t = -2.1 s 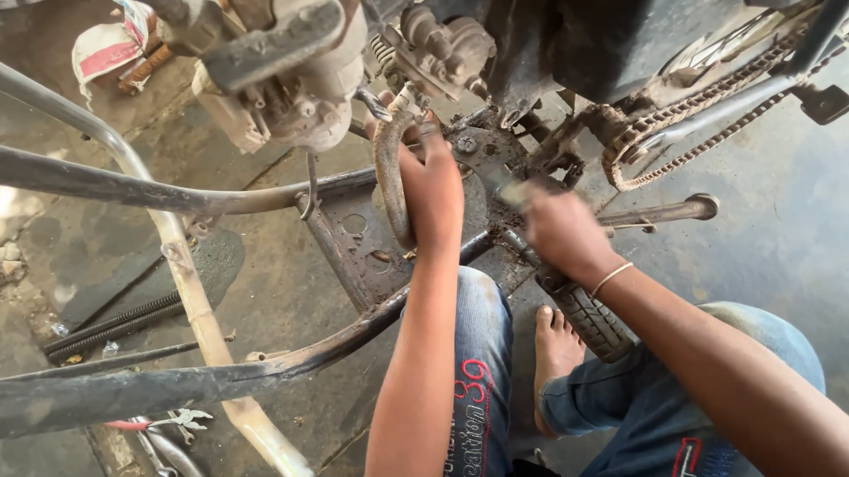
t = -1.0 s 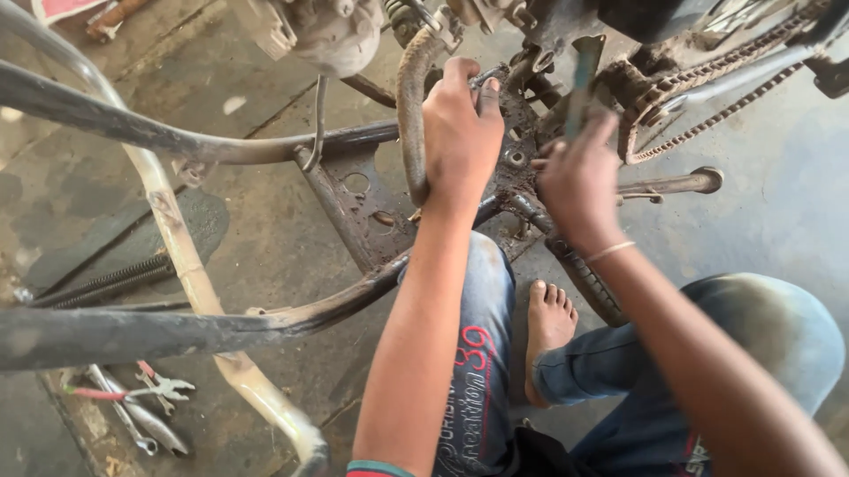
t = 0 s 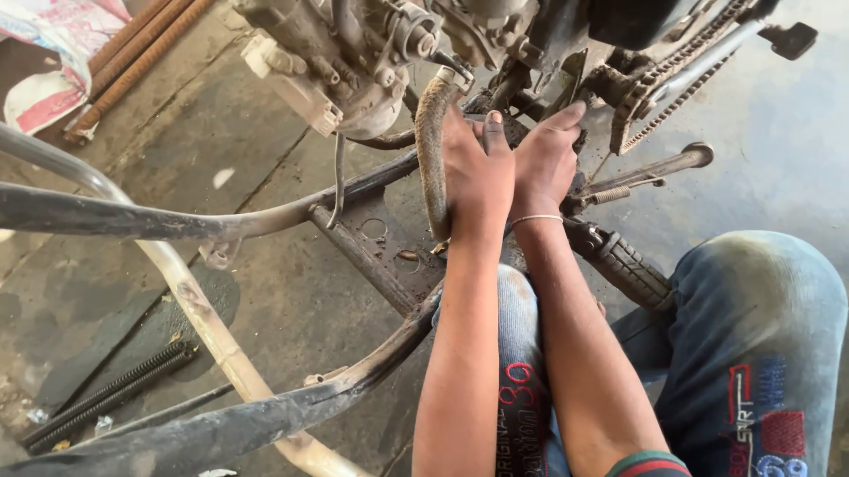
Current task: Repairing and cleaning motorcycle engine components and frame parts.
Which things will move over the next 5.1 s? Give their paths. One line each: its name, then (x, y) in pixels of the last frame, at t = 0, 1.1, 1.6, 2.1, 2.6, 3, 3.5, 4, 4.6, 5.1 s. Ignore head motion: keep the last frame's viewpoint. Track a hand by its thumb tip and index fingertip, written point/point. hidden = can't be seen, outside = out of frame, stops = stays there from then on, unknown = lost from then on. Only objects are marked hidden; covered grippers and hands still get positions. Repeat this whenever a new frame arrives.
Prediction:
flat metal scraper blade: (565, 93) (539, 80) (543, 86) (532, 78) (506, 89) (480, 106) (526, 103) (572, 99) (572, 88) (581, 89)
left hand: (496, 117)/(446, 87) (497, 124)/(437, 97) (500, 127)/(438, 101) (500, 130)/(446, 100) (511, 124)/(469, 89) (517, 123)/(478, 76) (532, 124)/(526, 141) (580, 67)/(577, 94) (584, 89)/(571, 78) (579, 95)/(572, 94)
right hand: (485, 120)/(592, 104) (515, 102)/(529, 103) (514, 99)/(530, 94) (521, 112)/(526, 126) (485, 90)/(484, 100) (494, 103)/(505, 107) (528, 204)/(555, 138) (604, 308)/(598, 230) (608, 308)/(600, 224) (596, 310)/(584, 230)

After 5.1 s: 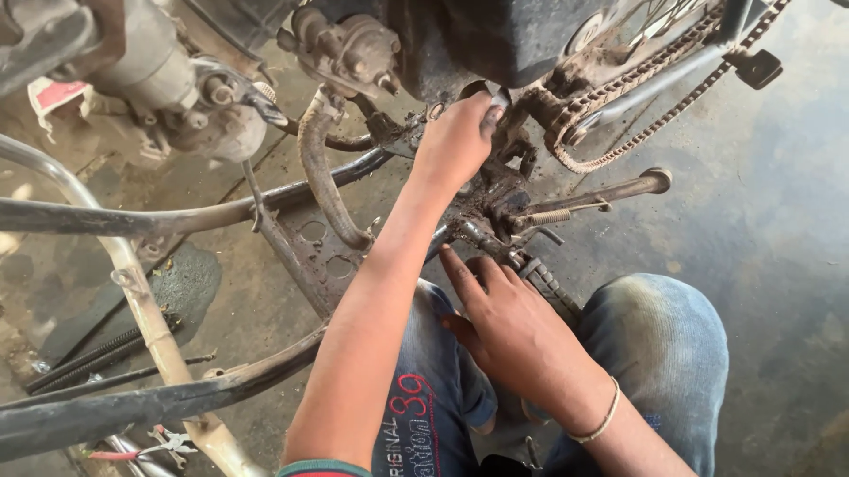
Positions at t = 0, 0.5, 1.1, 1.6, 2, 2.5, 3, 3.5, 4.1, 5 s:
left hand: (494, 109)/(491, 107) (473, 118)/(473, 109) (473, 106)/(468, 112) (489, 101)/(485, 110) (487, 117)/(484, 110) (469, 120)/(475, 121) (448, 92)/(452, 99) (482, 113)/(481, 115) (476, 100)/(475, 93) (427, 69)/(445, 56)
right hand: (452, 326)/(448, 247) (451, 336)/(450, 258) (442, 334)/(443, 261) (431, 332)/(433, 255) (430, 333)/(427, 261) (449, 337)/(444, 276) (459, 340)/(457, 271) (468, 352)/(461, 277) (466, 355)/(470, 279) (467, 364)/(464, 286)

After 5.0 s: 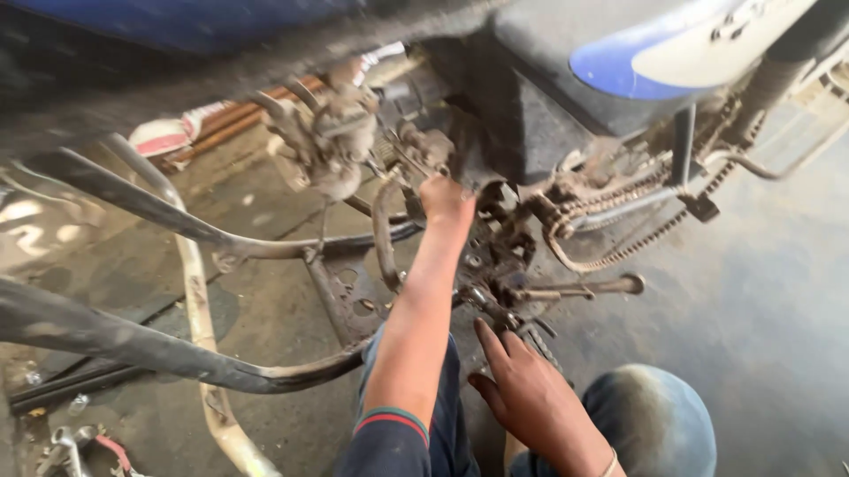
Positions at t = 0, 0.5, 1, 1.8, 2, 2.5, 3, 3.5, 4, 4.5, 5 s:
left hand: (465, 163)/(480, 156) (459, 197)/(453, 197) (486, 227)/(486, 206) (471, 200)/(469, 195) (466, 189)/(463, 192) (494, 199)/(494, 196) (490, 197)/(493, 202) (510, 216)/(511, 209) (522, 208)/(525, 213) (513, 200)/(510, 198) (495, 186)/(501, 185)
right hand: (475, 380)/(480, 314) (474, 388)/(478, 323) (477, 367)/(460, 336) (464, 398)/(461, 344) (470, 396)/(466, 337) (468, 398)/(461, 337) (471, 394)/(465, 337) (470, 396)/(470, 355) (471, 400)/(467, 358) (481, 402)/(475, 368) (484, 403)/(477, 367)

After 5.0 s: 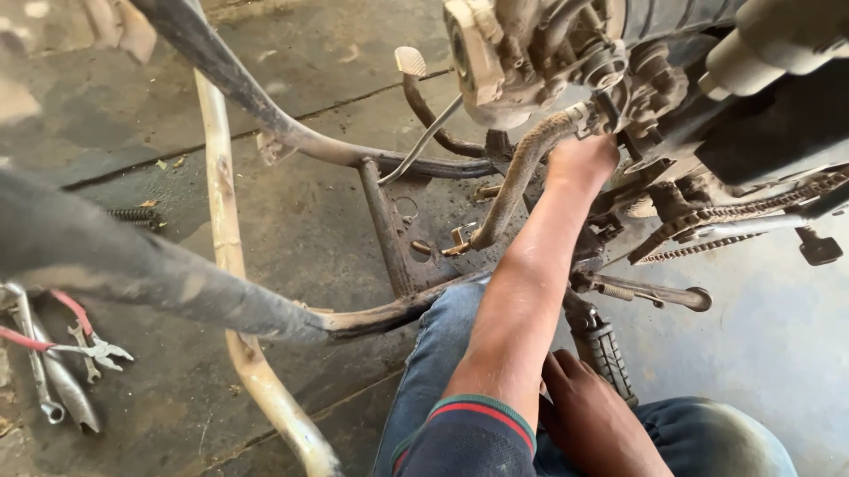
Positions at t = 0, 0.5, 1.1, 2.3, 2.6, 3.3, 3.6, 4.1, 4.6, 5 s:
flat metal scraper blade: (639, 168) (648, 166) (637, 160) hidden hidden (556, 166) (569, 157) (563, 168) (544, 182) (552, 169)
left hand: (595, 154)/(599, 153) (609, 213)/(610, 199) (617, 167)/(611, 175) (614, 162)/(617, 156) (569, 131)/(572, 132) (553, 138)/(553, 112) (563, 143)/(566, 135) (545, 169)/(549, 163) (522, 191)/(524, 178) (544, 158)/(563, 144)
right hand: (536, 402)/(533, 360) (527, 398)/(530, 355) (527, 401)/(526, 333) (531, 402)/(534, 337) (530, 401)/(534, 339) (545, 401)/(546, 336) stops

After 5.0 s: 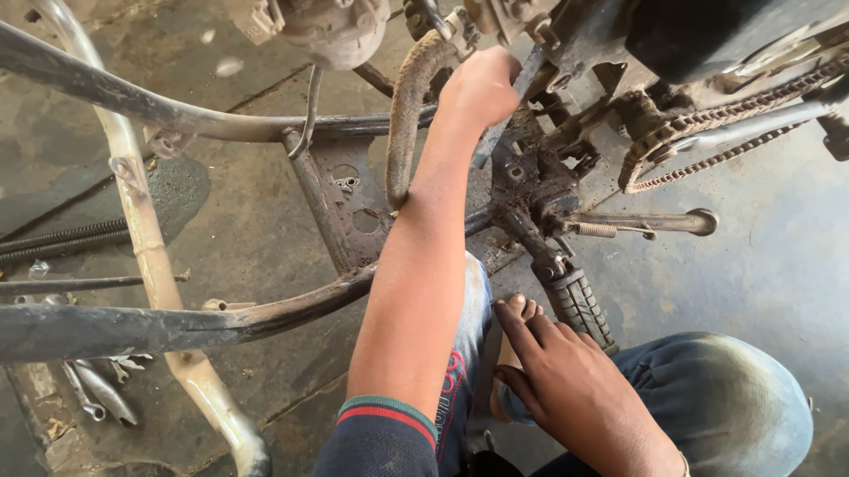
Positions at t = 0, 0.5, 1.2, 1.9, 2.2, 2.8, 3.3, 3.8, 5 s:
flat metal scraper blade: (509, 106) (528, 89) (571, 136) (507, 129) (499, 133) (485, 108) (489, 107) hidden (566, 175)
left hand: (497, 95)/(518, 74) (498, 108)/(508, 97) (537, 143)/(557, 132) (550, 121)/(563, 102) (537, 138)/(542, 139) (539, 120)/(544, 122) (526, 130)/(533, 130) (532, 136)/(534, 139) (526, 166)/(527, 166)
right hand: (503, 371)/(500, 299) (503, 369)/(499, 298) (508, 373)/(510, 303) (518, 380)/(510, 294) (524, 382)/(519, 293) (519, 382)/(512, 292) (522, 384)/(510, 298) (515, 377)/(510, 286) (519, 377)/(514, 305)

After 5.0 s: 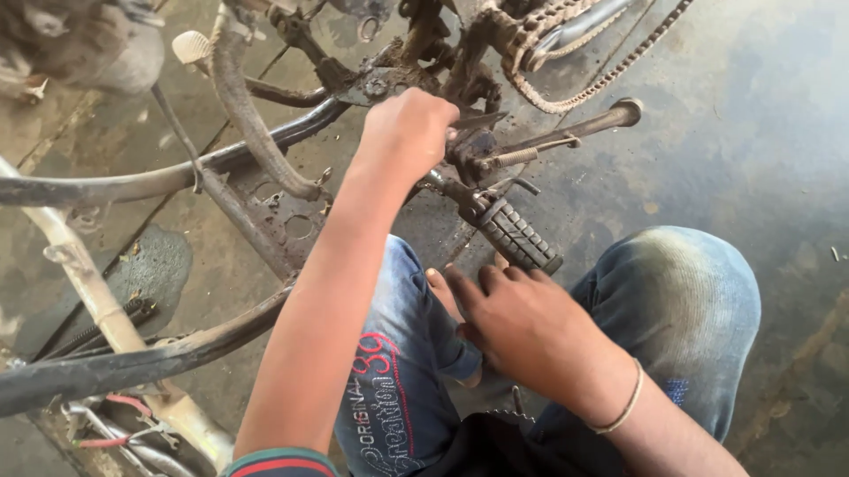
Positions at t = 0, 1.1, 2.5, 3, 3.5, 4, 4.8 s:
flat metal scraper blade: (472, 123) (466, 53) (448, 36) (471, 43) (482, 31) (449, 40) (515, 177)
left hand: (432, 129)/(434, 129) (474, 53)/(473, 41) (467, 39)/(458, 10) (477, 39)/(482, 14) (457, 50)/(467, 45) (458, 46)/(452, 23) (507, 128)/(503, 119)
right hand: (470, 328)/(444, 263) (502, 278)/(502, 220) (479, 300)/(477, 245) (477, 304)/(479, 257) (478, 312)/(475, 264) (488, 303)/(484, 251) (497, 312)/(496, 269)

